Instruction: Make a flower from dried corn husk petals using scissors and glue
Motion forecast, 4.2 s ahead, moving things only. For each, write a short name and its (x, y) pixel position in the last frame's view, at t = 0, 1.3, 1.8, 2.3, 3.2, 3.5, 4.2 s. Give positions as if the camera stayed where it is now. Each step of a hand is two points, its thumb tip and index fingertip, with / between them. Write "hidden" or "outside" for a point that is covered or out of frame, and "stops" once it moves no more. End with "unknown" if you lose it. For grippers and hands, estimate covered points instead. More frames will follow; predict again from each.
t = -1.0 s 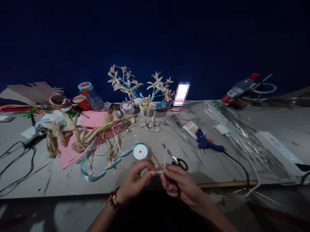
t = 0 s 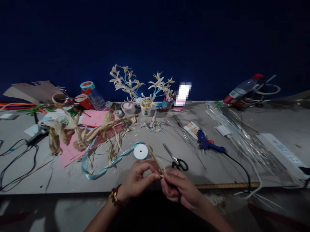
pale corn husk strip: (162, 173) (165, 165) (160, 170) (165, 163) (163, 164) (160, 170) (173, 152)
thin wooden stick: (159, 166) (154, 162) (160, 162) (153, 161) (152, 162) (157, 162) (161, 162)
left hand: (160, 176)/(157, 181) (156, 167)/(157, 172) (154, 169)/(155, 175) (154, 166)/(155, 170) (153, 167)/(153, 171) (154, 170)/(154, 175) (161, 169)/(163, 168)
right hand: (164, 173)/(166, 188) (160, 169)/(160, 179) (165, 168)/(169, 184) (160, 168)/(158, 176) (158, 168)/(158, 178) (163, 168)/(168, 183) (167, 167)/(171, 182)

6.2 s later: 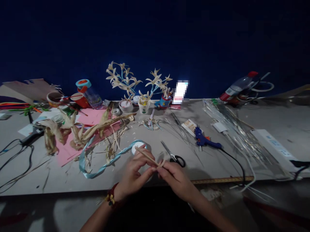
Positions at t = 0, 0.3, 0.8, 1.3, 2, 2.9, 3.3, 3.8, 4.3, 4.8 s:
pale corn husk strip: (164, 161) (158, 167) (163, 161) (146, 179) (159, 170) (153, 152) (148, 153) (140, 147) (139, 152) (140, 153)
thin wooden stick: (153, 161) (165, 153) (151, 163) (156, 164) (177, 159) (191, 155) stops
black-handled scissors: (172, 157) (172, 157) (172, 157) (172, 157) (172, 157) (172, 157) (172, 157) (173, 157) (175, 161) (154, 169)
left hand: (156, 168)/(155, 169) (150, 166)/(150, 168) (153, 168)/(155, 169) (151, 173)/(153, 176) (142, 171)/(143, 174) (146, 158)/(146, 161) (147, 162)/(146, 161) (139, 153)/(136, 155) (136, 150)/(135, 153) (138, 150)/(138, 151)
right hand: (158, 167)/(160, 178) (166, 159)/(167, 174) (155, 168)/(156, 178) (161, 168)/(169, 188) (179, 165)/(186, 186) (158, 158)/(157, 158) (150, 165)/(149, 167) (179, 162)/(179, 161) (176, 166)/(175, 165) (156, 181)/(156, 177)

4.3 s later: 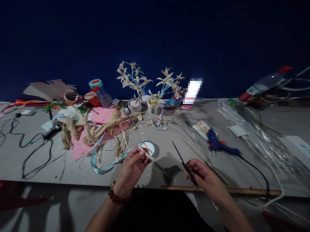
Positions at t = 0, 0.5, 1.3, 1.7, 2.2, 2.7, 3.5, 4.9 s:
pale corn husk strip: (148, 154) (149, 155) (149, 154) (149, 154) (148, 155) (149, 159) (153, 169) (151, 167)
black-handled scissors: (185, 166) (162, 172) (163, 172) (163, 172) (164, 173) (167, 154) (161, 155) (159, 174)
left hand: (145, 151)/(143, 154) (147, 152)/(146, 152) (148, 151)/(147, 154) (148, 151)/(147, 153) (147, 152)/(145, 155) (145, 153)/(142, 157) (151, 170)/(153, 173) (151, 160)/(149, 167)
right hand: (187, 170)/(185, 169) (165, 186)/(164, 180) (164, 187)/(166, 179) (164, 186)/(168, 181) (161, 188)/(171, 182) (154, 168)/(160, 159) (152, 168)/(158, 159) (155, 184)/(164, 182)

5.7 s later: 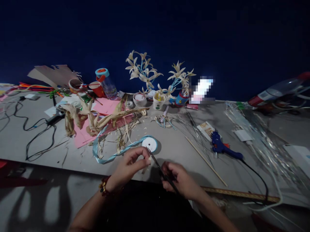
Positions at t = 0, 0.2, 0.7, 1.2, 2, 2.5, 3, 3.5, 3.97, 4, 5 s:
pale corn husk strip: (150, 161) (150, 160) (148, 159) (158, 163) (169, 148) (166, 146) (165, 146) (166, 146) (164, 147) stops
black-handled scissors: (160, 169) (162, 172) (165, 172) (169, 158) (194, 156) (173, 170) (172, 170) stops
left hand: (151, 159)/(146, 163) (152, 162)/(146, 165) (150, 161)/(146, 164) (155, 167)/(157, 170) (173, 157)/(170, 159) (166, 154)/(165, 157) (166, 155)/(164, 158) (166, 156)/(164, 159) (166, 157)/(163, 160) stops
right hand: (159, 185)/(167, 178) (160, 187)/(168, 180) (161, 182)/(173, 177) (158, 170)/(164, 161) (175, 160)/(183, 155) (170, 183)/(175, 180) (169, 182)/(173, 179) (167, 182)/(174, 180) (167, 183)/(175, 181) (167, 184)/(175, 181) (168, 181)/(172, 179)

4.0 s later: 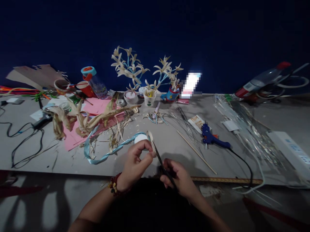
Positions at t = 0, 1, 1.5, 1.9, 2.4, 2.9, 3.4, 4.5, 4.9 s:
pale corn husk strip: (152, 142) (151, 141) (147, 142) (141, 144) (136, 146) (145, 152) (149, 148) stops
black-handled scissors: (162, 164) (160, 163) (157, 161) (153, 160) (152, 153) (160, 144) (170, 143) (161, 165) (161, 164)
left hand: (154, 151)/(151, 155) (153, 150)/(149, 155) (149, 149)/(146, 154) (143, 148)/(140, 152) (138, 145)/(135, 148) (147, 154)/(145, 153) (150, 149)/(149, 152) (150, 147)/(147, 151) (149, 148)/(145, 151)
right hand: (156, 177)/(165, 174) (157, 174)/(163, 172) (155, 174)/(163, 172) (149, 171)/(160, 171) (145, 159)/(155, 158) (148, 157)/(154, 148) (156, 156)/(162, 151) (157, 180)/(164, 174) (156, 181)/(165, 174)

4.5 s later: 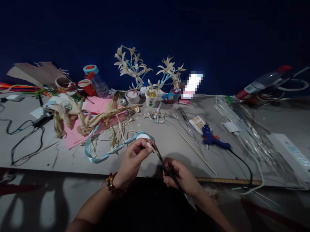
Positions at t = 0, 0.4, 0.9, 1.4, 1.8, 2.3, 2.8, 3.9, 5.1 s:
pale corn husk strip: (151, 146) (150, 147) (149, 147) (152, 149) (152, 149) (152, 149) (152, 150) (150, 149) (161, 152)
black-handled scissors: (163, 164) (162, 164) (162, 164) (164, 165) (163, 164) (163, 164) (162, 163) (172, 154) (174, 150)
left hand: (153, 147)/(149, 150) (152, 147)/(148, 151) (152, 148)/(148, 150) (155, 150)/(150, 153) (155, 150)/(150, 154) (155, 150)/(150, 154) (156, 150)/(149, 153) (152, 148)/(149, 152) (161, 153)/(158, 156)
right hand: (160, 179)/(166, 173) (158, 180)/(167, 174) (157, 181)/(169, 174) (159, 182)/(170, 175) (158, 180)/(171, 174) (158, 180)/(170, 173) (158, 179)/(170, 173) (174, 159)/(177, 155) (168, 161)/(161, 160)

